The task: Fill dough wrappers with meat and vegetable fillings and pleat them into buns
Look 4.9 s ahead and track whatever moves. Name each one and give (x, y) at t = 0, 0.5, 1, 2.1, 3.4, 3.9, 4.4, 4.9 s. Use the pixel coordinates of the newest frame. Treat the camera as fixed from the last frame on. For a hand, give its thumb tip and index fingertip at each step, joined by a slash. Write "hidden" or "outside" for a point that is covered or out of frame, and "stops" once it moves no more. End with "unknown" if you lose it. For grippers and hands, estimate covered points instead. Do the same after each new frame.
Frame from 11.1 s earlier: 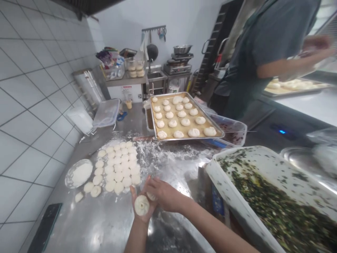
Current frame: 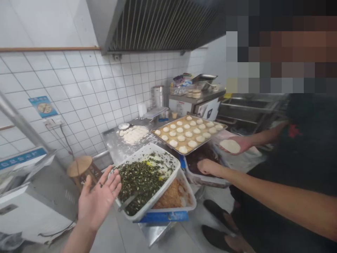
flattened dough round: hidden hidden hidden (129, 140) (132, 147) stops

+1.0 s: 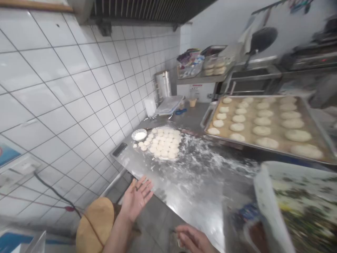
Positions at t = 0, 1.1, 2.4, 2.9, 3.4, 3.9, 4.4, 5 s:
wooden rolling pin: hidden (196, 130) (196, 130) (196, 130) (196, 130) (195, 136) (202, 153) (202, 153)
flattened dough round: hidden (167, 160) (181, 171) stops
left hand: (136, 180)/(146, 176) (138, 138)/(139, 139) (163, 143)/(165, 141) (162, 141)/(162, 139) (162, 133)/(166, 133) (160, 122)/(169, 125) (155, 124)/(164, 126) (126, 148)/(130, 147)
right hand: (179, 217)/(174, 219) (166, 155)/(168, 160) (170, 159)/(171, 155) (188, 155)/(194, 153) (188, 134)/(191, 131) (197, 137)/(198, 134) (158, 135)/(157, 129) (140, 147)/(139, 149)

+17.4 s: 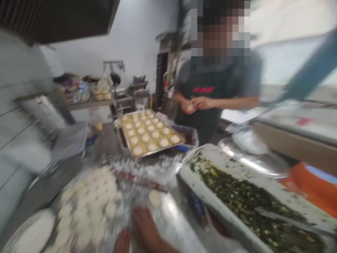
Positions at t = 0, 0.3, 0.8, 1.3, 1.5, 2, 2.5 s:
wooden rolling pin: (141, 181) (141, 181) (141, 181) (141, 181) (141, 181) (140, 177) (141, 205)
small dough piece: hidden (107, 209) (105, 210) (116, 202) (120, 199) (129, 192) (129, 192)
small dough piece: hidden (93, 232) (96, 233) (98, 233) (103, 219) (106, 221) (109, 223)
left hand: (141, 223)/(137, 211) (126, 239)/(123, 221) (101, 238)/(101, 224) (98, 238)/(101, 225) (104, 222)/(106, 211) (125, 205)/(122, 190) (110, 219)/(110, 214)
right hand: (136, 223)/(133, 213) (135, 221)/(131, 210) (108, 217)/(106, 204) (113, 205)/(116, 192) (114, 203)/(116, 191) (138, 176)/(139, 170) (149, 206)/(145, 198)

